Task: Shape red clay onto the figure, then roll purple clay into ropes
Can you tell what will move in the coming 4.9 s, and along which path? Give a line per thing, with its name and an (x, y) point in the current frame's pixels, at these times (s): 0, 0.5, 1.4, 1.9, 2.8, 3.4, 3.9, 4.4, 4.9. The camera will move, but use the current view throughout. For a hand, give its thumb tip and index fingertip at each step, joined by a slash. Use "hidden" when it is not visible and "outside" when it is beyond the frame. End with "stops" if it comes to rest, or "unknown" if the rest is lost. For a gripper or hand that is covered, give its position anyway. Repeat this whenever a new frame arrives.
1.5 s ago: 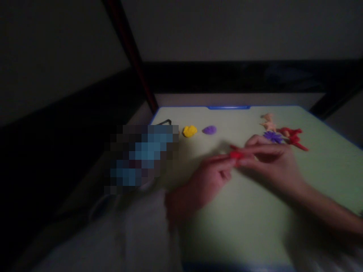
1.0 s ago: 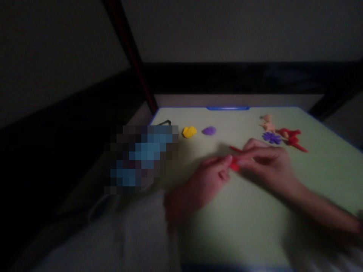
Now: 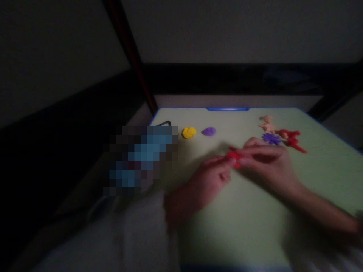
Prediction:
left hand: (234, 158)/(232, 165) (232, 157)/(230, 164) (232, 157)/(231, 163) (233, 160)/(230, 169) (230, 156)/(228, 161) (231, 151)/(230, 159) (230, 158)/(231, 164) (230, 155)/(229, 169) (221, 147)/(222, 164)
right hand: (236, 161)/(235, 153) (237, 162)/(235, 154) (237, 163)/(236, 150) (238, 164)/(236, 156) (236, 164)/(233, 157) (234, 166)/(232, 154) (235, 167)/(230, 154) (235, 167)/(228, 157) (234, 165)/(228, 158)

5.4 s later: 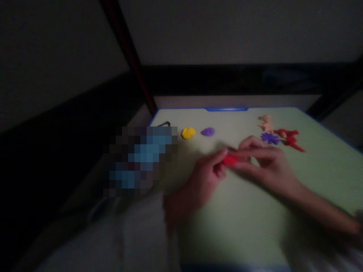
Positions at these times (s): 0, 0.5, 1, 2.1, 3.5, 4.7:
left hand: (225, 151)/(222, 165) (227, 152)/(224, 164) (228, 153)/(225, 166) (229, 158)/(230, 164) (230, 157)/(228, 166) (228, 156)/(225, 167)

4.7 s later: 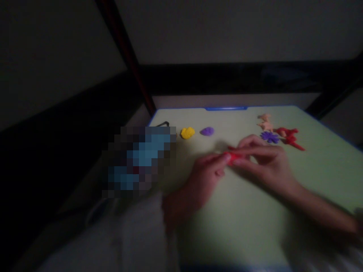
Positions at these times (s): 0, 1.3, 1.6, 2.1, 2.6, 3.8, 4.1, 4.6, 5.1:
small red clay piece: (232, 158) (231, 156) (231, 157) (233, 161) (231, 159) (233, 155) (232, 154) (231, 164) (230, 166)
left hand: (227, 155)/(224, 167) (227, 158)/(228, 164) (225, 154)/(223, 167) (229, 157)/(226, 167) (224, 155)/(220, 169) (227, 156)/(223, 169) (229, 158)/(229, 165) (229, 159)/(228, 162) (228, 163)/(232, 162)
right hand: (232, 162)/(230, 154) (234, 163)/(233, 151) (233, 161)/(231, 153) (233, 167)/(231, 156) (235, 162)/(233, 155) (234, 160)/(231, 153) (234, 161)/(232, 151) (235, 167)/(231, 157) (236, 167)/(234, 165)

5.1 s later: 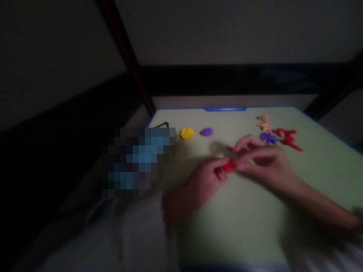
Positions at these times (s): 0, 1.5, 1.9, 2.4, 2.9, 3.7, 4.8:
small red clay piece: (229, 166) (231, 159) (232, 159) (232, 159) (232, 158) (232, 160) (230, 155)
left hand: (227, 164)/(231, 163) (227, 156)/(226, 164) (226, 157)/(225, 167) (227, 158)/(228, 164) (227, 157)/(225, 166) (226, 157)/(226, 165) (229, 158)/(230, 164)
right hand: (235, 167)/(233, 165) (232, 163)/(228, 157) (232, 165)/(228, 154) stops

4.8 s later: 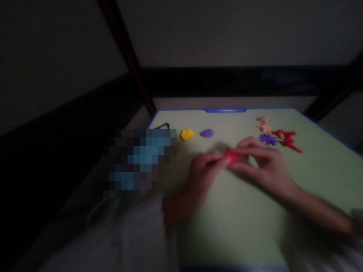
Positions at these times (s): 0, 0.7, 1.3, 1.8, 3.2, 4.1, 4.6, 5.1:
small red clay piece: (230, 156) (230, 161) (230, 156) (230, 154) (231, 158) (232, 165) (232, 165) (232, 158)
left hand: (229, 159)/(230, 165) (225, 157)/(225, 167) (226, 159)/(228, 161) (229, 160)/(230, 161) (227, 161)/(228, 162) (227, 161)/(221, 172) (227, 162)/(224, 172) (231, 163)/(230, 167)
right hand: (231, 164)/(227, 154) (232, 165)/(228, 157) (232, 163)/(229, 153) (234, 159)/(232, 154) (234, 163)/(233, 154) (236, 165)/(235, 163) (238, 165)/(239, 164) (237, 159)/(238, 156)

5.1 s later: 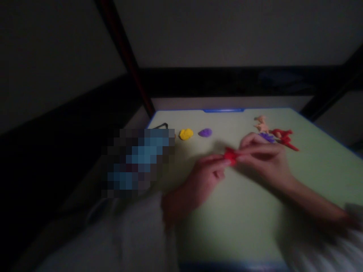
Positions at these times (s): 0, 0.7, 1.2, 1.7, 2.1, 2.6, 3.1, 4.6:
left hand: (229, 163)/(228, 166) (224, 156)/(219, 169) (225, 159)/(221, 170) (223, 159)/(223, 162) (224, 157)/(218, 168) (225, 157)/(223, 168) (225, 156)/(224, 160) (226, 160)/(228, 160)
right hand: (235, 158)/(235, 155) (237, 154)/(236, 154) (235, 156)/(233, 155) (235, 155)/(235, 155) (233, 159)/(231, 151) (234, 159)/(232, 156) (232, 163)/(230, 154) (230, 159)/(227, 153)

